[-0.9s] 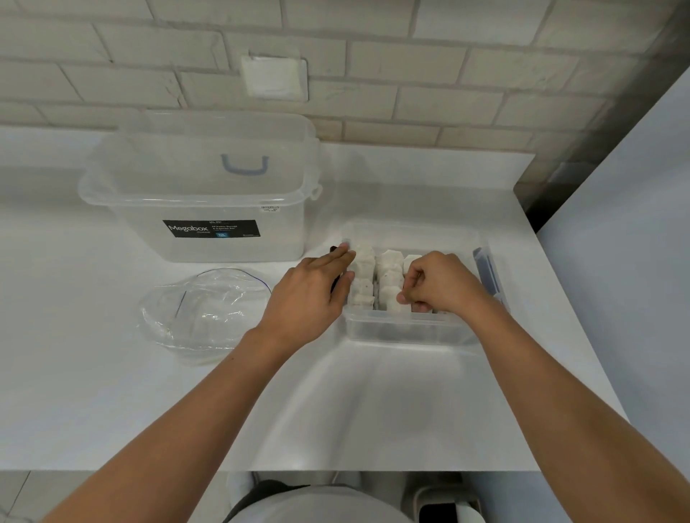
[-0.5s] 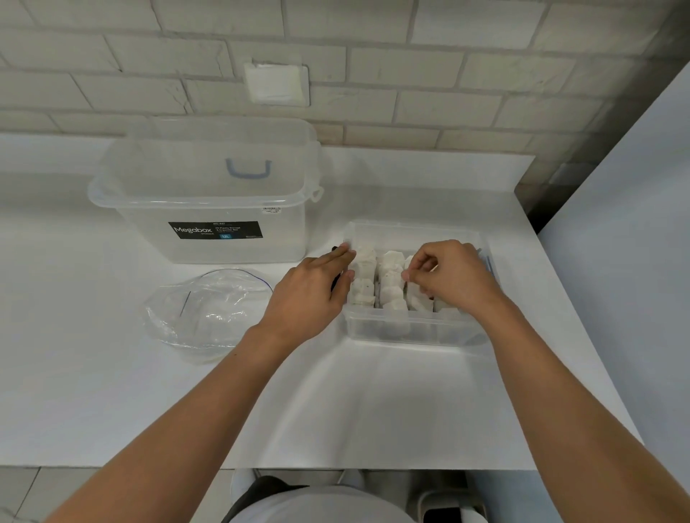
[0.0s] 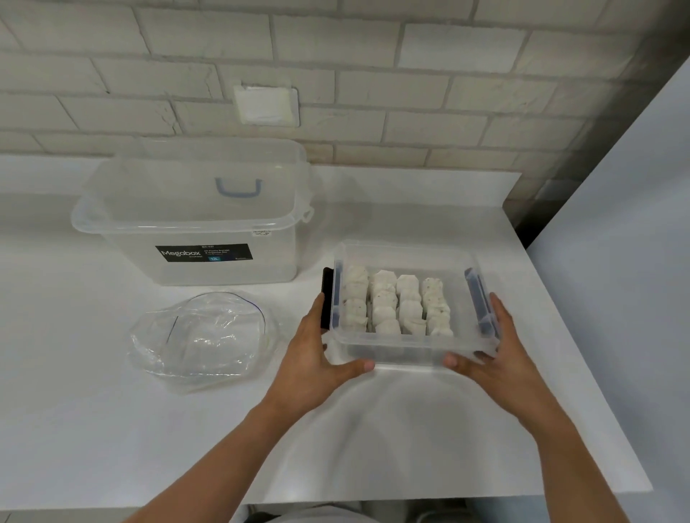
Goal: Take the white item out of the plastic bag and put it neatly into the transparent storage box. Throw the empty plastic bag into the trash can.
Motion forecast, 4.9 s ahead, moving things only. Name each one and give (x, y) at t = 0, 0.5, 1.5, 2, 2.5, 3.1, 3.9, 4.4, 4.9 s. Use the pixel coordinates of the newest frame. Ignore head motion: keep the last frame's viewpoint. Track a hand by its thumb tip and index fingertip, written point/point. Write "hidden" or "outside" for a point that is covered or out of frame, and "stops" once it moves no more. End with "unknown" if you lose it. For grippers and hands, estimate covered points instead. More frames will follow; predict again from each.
small transparent storage box with white items: (408, 307) (390, 260) (390, 211) (390, 211) (390, 211) (390, 211) (390, 211) (390, 211) hidden
clear plastic zip bag: (203, 339) (203, 339) (203, 339) (203, 339) (201, 346) (234, 371) outside outside outside
left hand: (375, 363)/(332, 285) (352, 285)/(326, 249) (364, 260)/(323, 226) (148, 348)/(157, 313) (145, 332)/(148, 332) (233, 378)/(246, 328) outside outside outside
right hand: (445, 359)/(486, 293) (425, 288)/(459, 240) (410, 233)/(454, 201) (303, 349)/(282, 319) (240, 373)/(263, 362) (255, 364)/(265, 328) outside outside outside

